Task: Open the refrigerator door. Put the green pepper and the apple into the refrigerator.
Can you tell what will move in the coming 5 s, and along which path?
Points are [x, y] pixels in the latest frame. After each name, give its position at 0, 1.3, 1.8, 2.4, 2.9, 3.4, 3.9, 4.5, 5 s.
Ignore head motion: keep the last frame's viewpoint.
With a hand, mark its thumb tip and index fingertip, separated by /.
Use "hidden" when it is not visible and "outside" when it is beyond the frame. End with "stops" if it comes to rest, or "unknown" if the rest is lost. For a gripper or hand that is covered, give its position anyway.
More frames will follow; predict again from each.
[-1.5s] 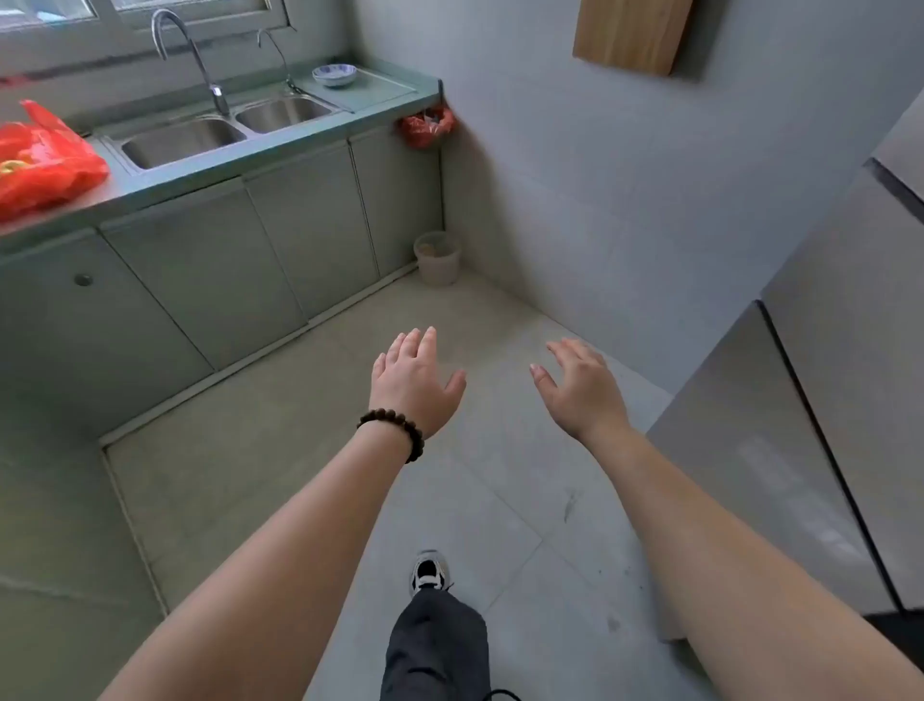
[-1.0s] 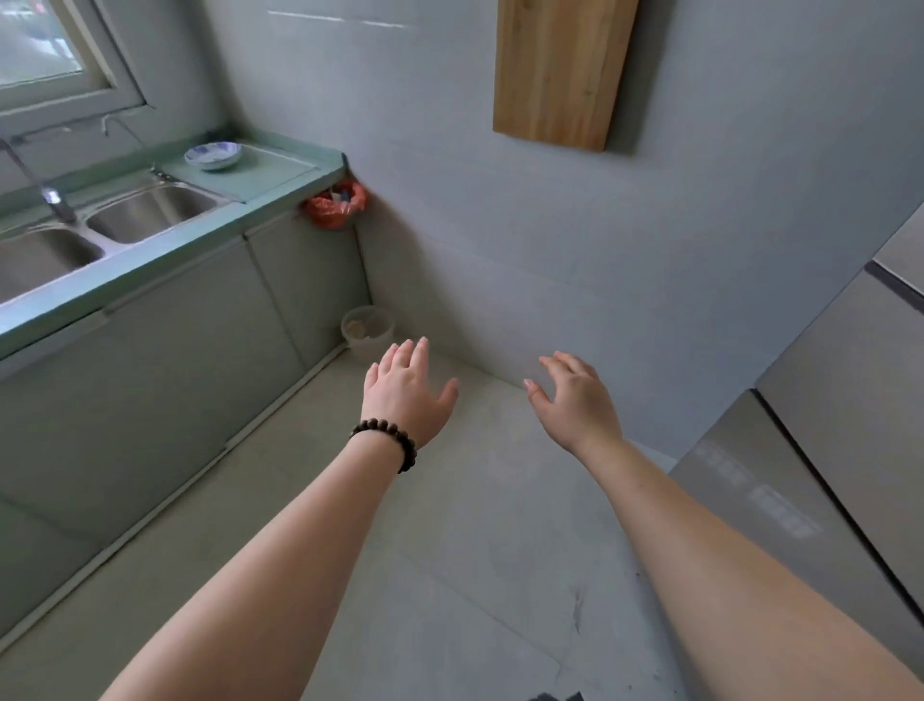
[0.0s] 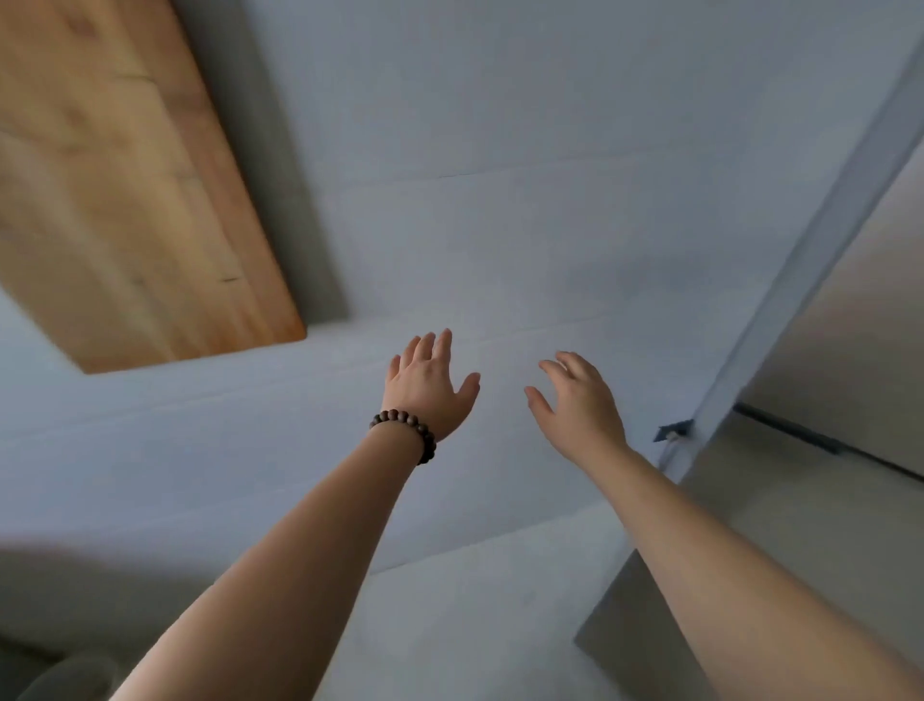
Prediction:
upper refrigerator door: [859, 332] outside hidden hidden hidden hidden hidden hidden hidden
left hand: [475, 368]/[443, 325] [682, 332]/[704, 273] [841, 492]/[909, 419] outside unknown
right hand: [533, 387]/[547, 364] [736, 451]/[794, 398] outside unknown

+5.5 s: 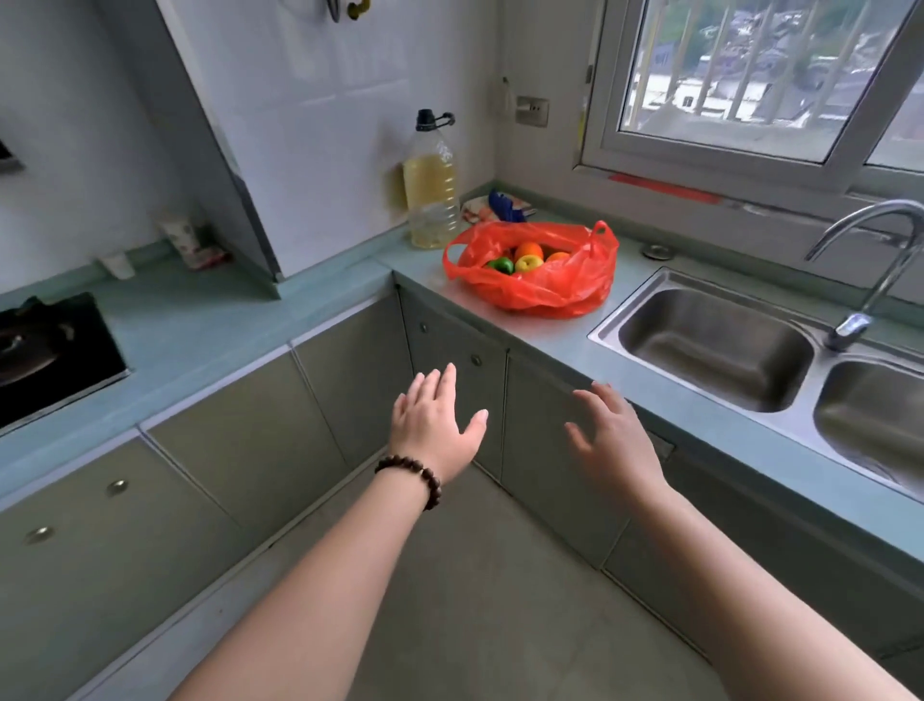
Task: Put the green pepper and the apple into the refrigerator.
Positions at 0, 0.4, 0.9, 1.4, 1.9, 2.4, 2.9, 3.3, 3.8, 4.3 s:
green bell pepper: [501, 266] [501, 266] [501, 266] [501, 266] [503, 263] [503, 268] [530, 214] [604, 226] [722, 390] outside
yellow apple: [528, 264] [528, 264] [528, 264] [528, 264] [526, 268] [526, 268] [560, 224] [642, 243] [742, 465] outside
left hand: [479, 405]/[446, 359] [487, 314]/[463, 282] [483, 239]/[472, 221] [495, 263]/[509, 246] [498, 272]/[512, 254] [509, 279]/[508, 258] [537, 228]/[537, 202] [604, 242]/[618, 211] [699, 407]/[764, 378] outside
right hand: [570, 422]/[577, 389] [548, 336]/[557, 315] [525, 257]/[536, 245] [523, 265]/[534, 247] [516, 275]/[532, 251] [516, 273]/[534, 251] [544, 227]/[573, 204] [617, 240]/[670, 223] [704, 430]/[801, 470] unknown

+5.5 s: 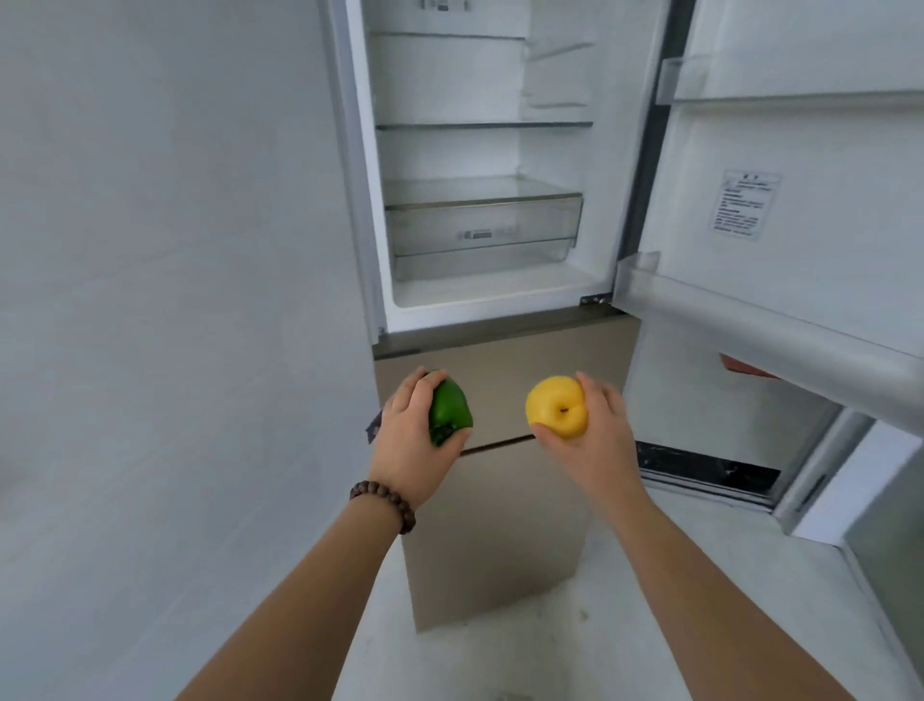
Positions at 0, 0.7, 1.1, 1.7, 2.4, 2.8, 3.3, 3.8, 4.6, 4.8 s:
green bell pepper: [446, 409] [548, 269] [570, 260] [563, 256] [485, 239] [463, 233] [493, 183] [537, 217] [554, 240] [539, 230]
yellow apple: [557, 408] [689, 250] [670, 283] stops
clear plastic refrigerator drawer: [484, 236] [484, 236] [484, 236] [484, 236] [484, 236] [477, 238] [486, 244] [495, 249] stops
left hand: [470, 427]/[443, 370] [565, 285]/[556, 242] [584, 276]/[583, 239] [575, 272]/[575, 234] [502, 248]/[491, 213] [478, 243]/[468, 209] [507, 191]/[500, 158] [553, 214]/[545, 205] [557, 251]/[551, 229] [549, 242]/[531, 225]
right hand: [533, 427]/[576, 372] [672, 251]/[706, 220] [660, 280]/[679, 260] [657, 277]/[678, 250] [519, 231]/[540, 238] [525, 223]/[524, 242] [540, 236]/[538, 254] [551, 247]/[547, 259] stops

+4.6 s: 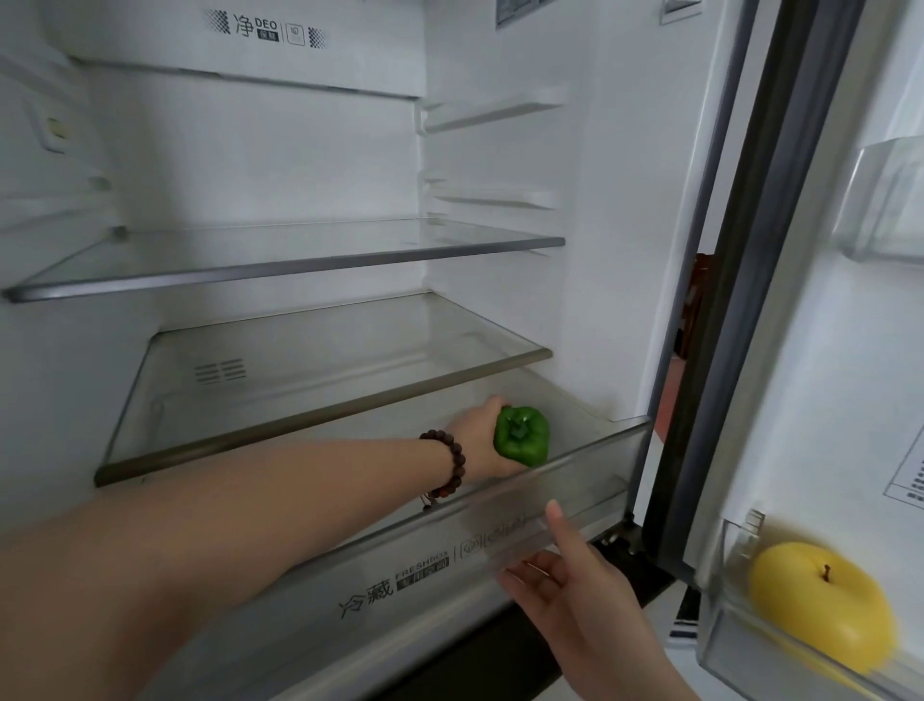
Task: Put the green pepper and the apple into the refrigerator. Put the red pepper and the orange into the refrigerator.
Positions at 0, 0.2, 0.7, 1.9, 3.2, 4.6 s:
green bell pepper: [521, 435] [489, 413] [480, 416] stops
clear plastic refrigerator drawer: [419, 571] [417, 568] [414, 570] [427, 549] stops
left hand: [530, 459]/[510, 405] [513, 438]/[472, 395] [504, 429]/[436, 393] outside/[560, 680] unknown
right hand: [542, 507]/[527, 516] [543, 508]/[527, 516] [544, 511]/[528, 521] outside unknown

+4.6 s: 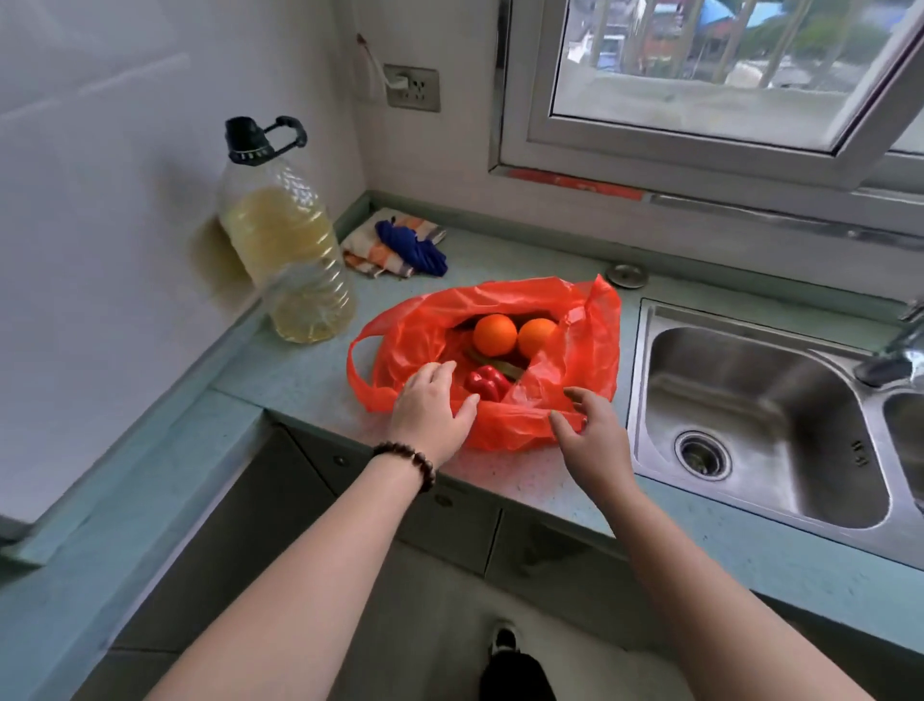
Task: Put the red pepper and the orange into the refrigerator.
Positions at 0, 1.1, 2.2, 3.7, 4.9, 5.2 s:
red bell pepper: [487, 383] [483, 347] outside hidden hidden hidden
orange: [539, 338] [535, 328] outside hidden hidden hidden
left hand: [474, 391]/[450, 357] [504, 359]/[475, 328] outside unknown
right hand: [549, 408]/[563, 384] [522, 343]/[542, 305] outside unknown

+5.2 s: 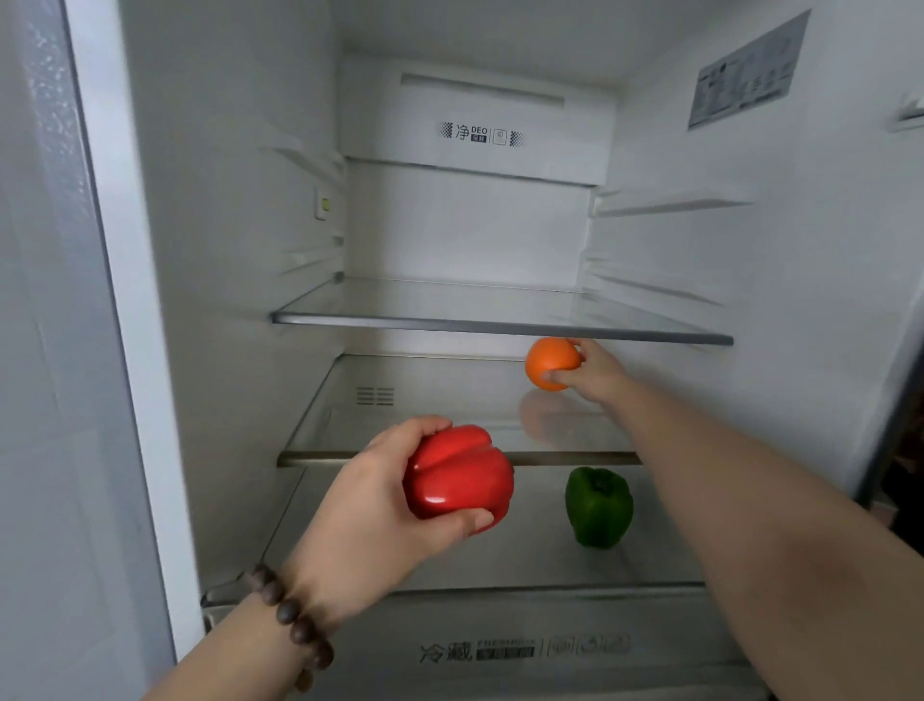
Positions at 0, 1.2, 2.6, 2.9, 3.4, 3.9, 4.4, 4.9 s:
red bell pepper: [458, 477] [605, 539] [623, 544] [623, 544] [623, 544] hidden hidden hidden
orange: [553, 364] [535, 358] [535, 358] [535, 358] hidden hidden hidden hidden
left hand: [492, 529]/[461, 424] [616, 578]/[597, 500] [637, 521]/[610, 461] outside/[710, 548] unknown
right hand: [540, 375]/[565, 339] [695, 570]/[691, 551] [693, 578]/[717, 538] outside/[879, 666] unknown

